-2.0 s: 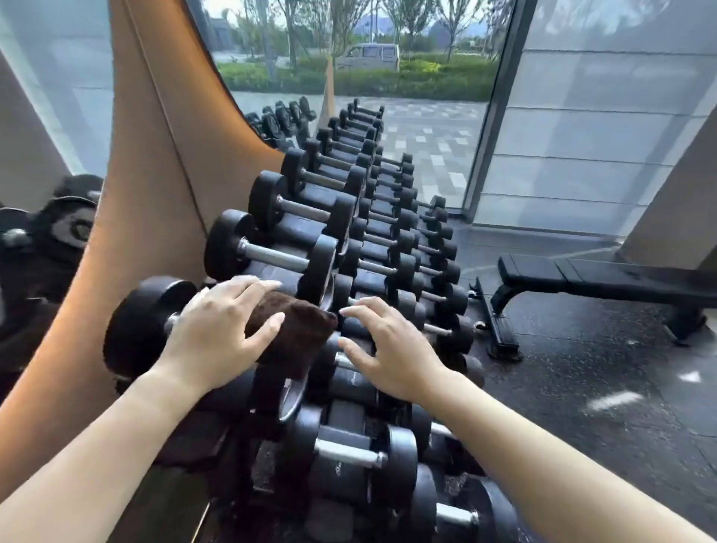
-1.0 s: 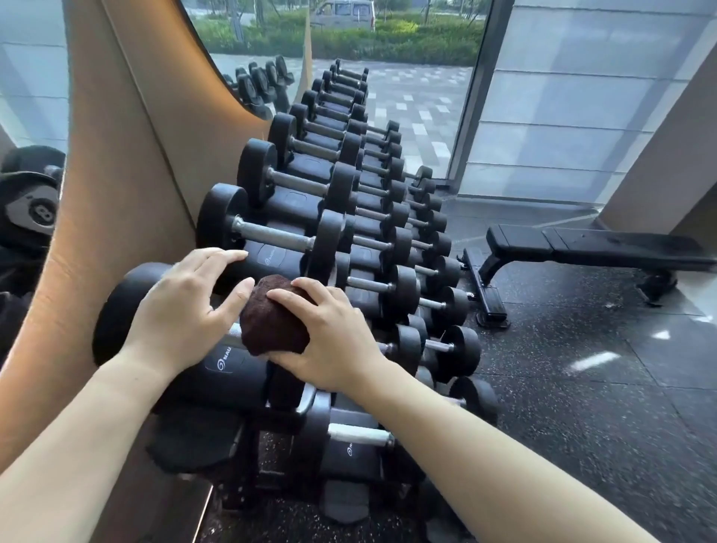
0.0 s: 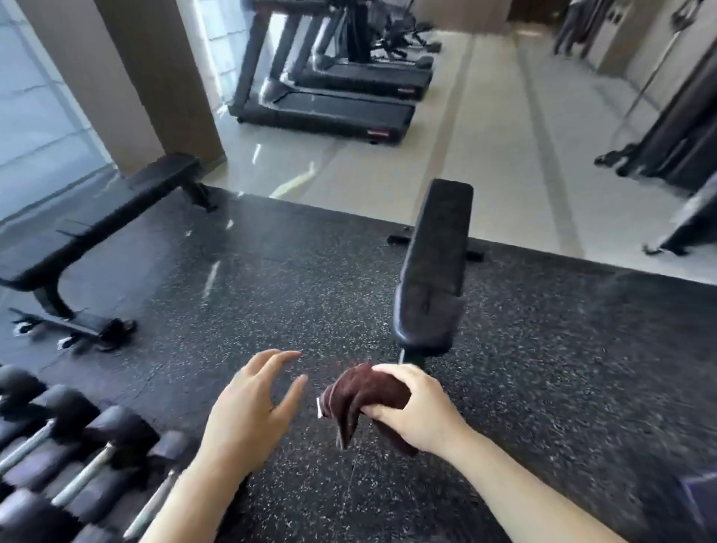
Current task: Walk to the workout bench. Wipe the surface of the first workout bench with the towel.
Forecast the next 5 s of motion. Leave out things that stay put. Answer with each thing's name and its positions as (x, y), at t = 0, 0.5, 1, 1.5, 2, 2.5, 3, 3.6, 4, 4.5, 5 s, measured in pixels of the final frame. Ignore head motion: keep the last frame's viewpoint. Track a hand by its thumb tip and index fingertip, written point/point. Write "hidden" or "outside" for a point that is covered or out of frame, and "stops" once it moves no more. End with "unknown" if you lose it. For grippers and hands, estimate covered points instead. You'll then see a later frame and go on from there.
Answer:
brown towel: (365, 400) (559, 396) (546, 300) (514, 253) (493, 258) (440, 302) (443, 306) (427, 306) (443, 307) (439, 306) (417, 321)
left hand: (308, 380)/(305, 354) (557, 360)/(536, 347) (527, 270)/(515, 270) (500, 243)/(481, 251) (487, 262)/(469, 269) (426, 316)/(412, 318) (428, 317)/(417, 316) (433, 318)/(414, 314) (433, 318)/(414, 315) (429, 320)/(421, 318) (428, 339)/(410, 339)
right hand: (363, 411)/(367, 371) (555, 396)/(564, 375) (547, 297)/(551, 287) (516, 252)/(510, 243) (496, 259)/(484, 251) (442, 312)/(430, 299) (440, 310)/(422, 300) (423, 309)/(408, 305) (442, 314)/(426, 305) (441, 313)/(423, 306) (410, 325)/(398, 320)

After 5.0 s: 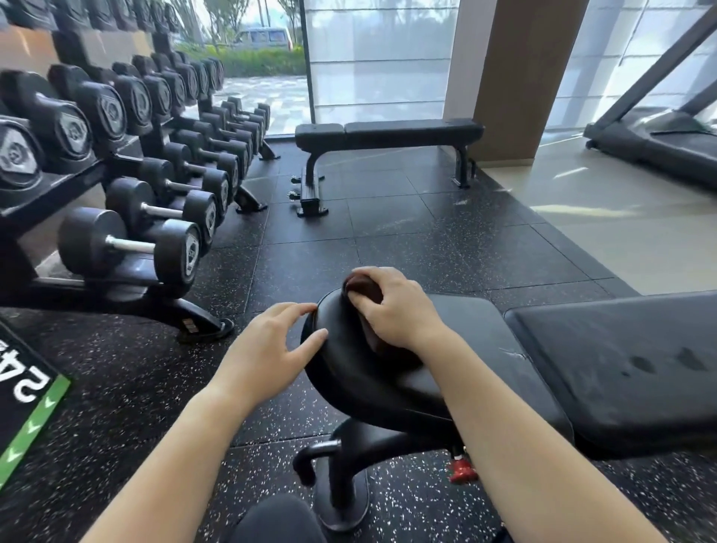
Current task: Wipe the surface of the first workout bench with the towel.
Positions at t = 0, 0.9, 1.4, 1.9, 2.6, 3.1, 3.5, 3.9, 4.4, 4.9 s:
brown towel: (366, 302) (340, 345) (435, 321) (436, 338) (407, 297) (458, 314) (467, 319) (464, 321) (461, 322) (453, 310)
left hand: (327, 331)/(316, 304) (286, 312)/(293, 299) (388, 322)/(389, 314) (400, 315)/(395, 296) (388, 304)/(382, 288) (394, 310)/(391, 291) (410, 312)/(404, 290) (407, 319)/(397, 300) (404, 318)/(391, 305) (400, 319)/(391, 307)
right hand: (349, 293)/(350, 272) (321, 379)/(322, 346) (421, 304)/(426, 292) (427, 319)/(431, 307) (394, 280)/(393, 275) (450, 302)/(448, 292) (448, 308)/(453, 299) (450, 321)/(454, 307) (431, 339)/(447, 312) (437, 314)/(445, 306)

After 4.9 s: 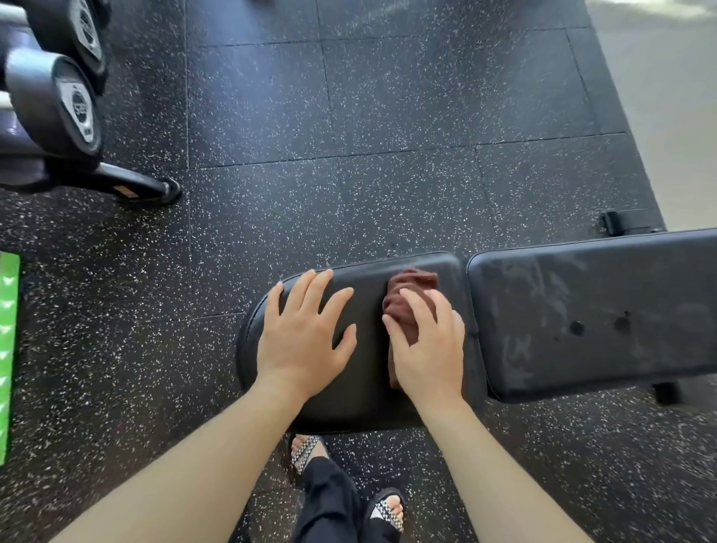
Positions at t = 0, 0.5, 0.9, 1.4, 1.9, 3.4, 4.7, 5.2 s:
brown towel: (408, 308) (346, 276) (366, 262) (459, 289) (440, 264) (455, 364) (489, 293) (496, 287)
left hand: (346, 326)/(340, 295) (316, 322)/(310, 275) (349, 285)/(336, 260) (376, 282)/(358, 263) (377, 280)/(360, 261) (358, 349)/(357, 314) (426, 278)/(419, 255) (423, 278)/(418, 258)
right hand: (389, 318)/(402, 295) (331, 278)/(337, 255) (351, 252)/(355, 239) (450, 292)/(455, 279) (424, 267)/(426, 249) (441, 354)/(449, 332) (484, 285)/(482, 271) (478, 300)/(478, 286)

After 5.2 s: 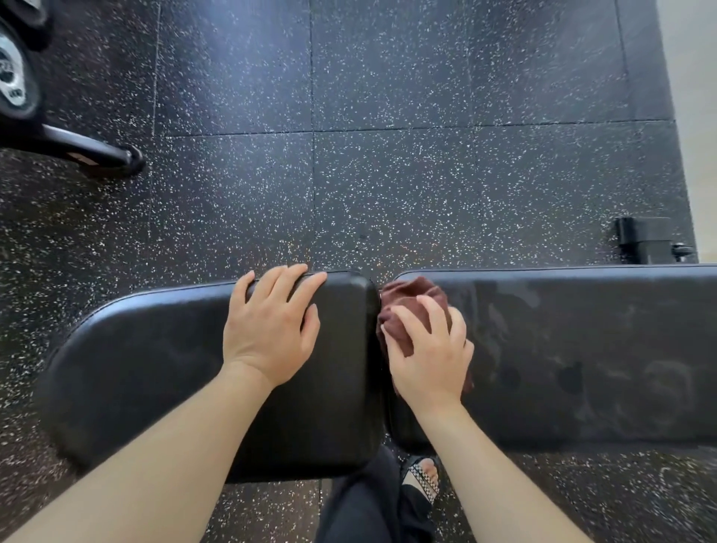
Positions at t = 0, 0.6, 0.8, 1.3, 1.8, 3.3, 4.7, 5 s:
brown towel: (413, 318) (442, 309) (430, 282) (421, 278) (494, 283) (445, 406) (539, 317) (551, 326)
left hand: (309, 305)/(314, 277) (316, 301)/(319, 276) (346, 275)/(343, 268) (353, 275)/(349, 271) (355, 276)/(350, 272) (364, 385)/(364, 349) (474, 320)/(466, 286) (472, 320)/(463, 287)
right hand: (388, 332)/(394, 314) (422, 308)/(432, 290) (395, 280)/(416, 264) (389, 282)/(398, 265) (468, 275)/(476, 263) (420, 425)/(426, 394) (519, 313)/(528, 293) (533, 344)/(541, 317)

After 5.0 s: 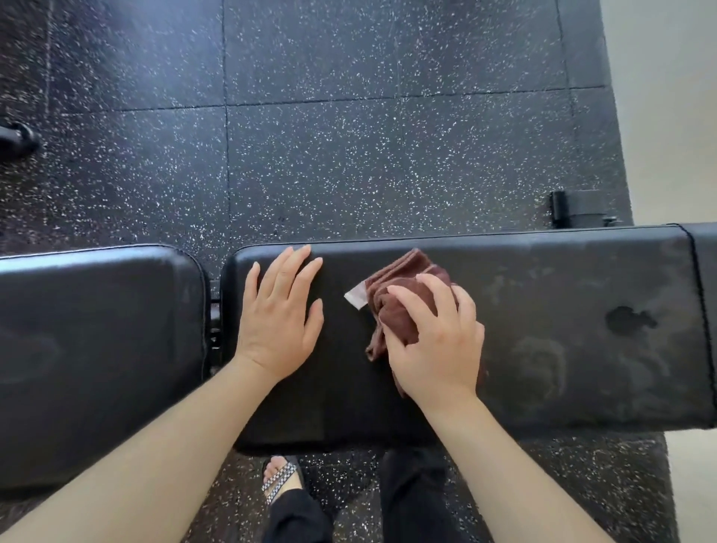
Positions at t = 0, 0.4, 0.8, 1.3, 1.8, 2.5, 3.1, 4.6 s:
brown towel: (406, 302) (399, 236) (454, 260) (461, 302) (495, 238) (531, 243) (513, 382) (600, 408)
left hand: (316, 299)/(313, 261) (323, 271)/(312, 244) (334, 256)/(325, 239) (374, 254)/(370, 240) (420, 246)/(412, 235) (418, 247)/(411, 235) (393, 350)/(384, 309) (379, 378)/(374, 332)
right hand: (387, 323)/(394, 292) (375, 235)/(379, 215) (437, 270)/(439, 243) (440, 335)/(449, 293) (478, 224)/(486, 207) (516, 227)/(523, 208) (494, 409)/(490, 371) (577, 410)/(592, 384)

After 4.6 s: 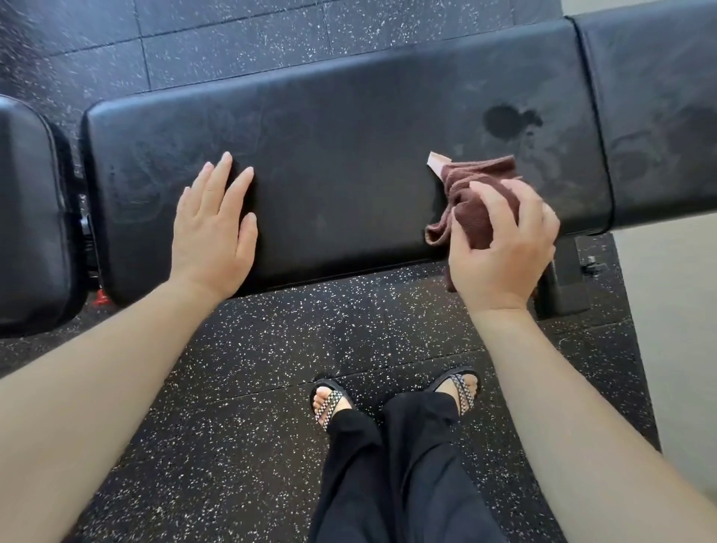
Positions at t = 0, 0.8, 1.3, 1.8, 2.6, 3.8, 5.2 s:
brown towel: (479, 209) (459, 184) (472, 111) (457, 54) (546, 30) (558, 66) (566, 208)
left hand: (249, 214)/(243, 171) (327, 211)/(312, 167) (394, 81)/(378, 49) (392, 81)/(377, 54) (401, 54)/(383, 51) (434, 84)/(400, 49) (481, 171)/(457, 126)
right hand: (456, 216)/(471, 188) (436, 216)/(439, 174) (449, 119)/(457, 85) (440, 62)/(446, 34) (517, 12)/(525, 5) (534, 78)/(535, 48) (546, 227)/(541, 200)

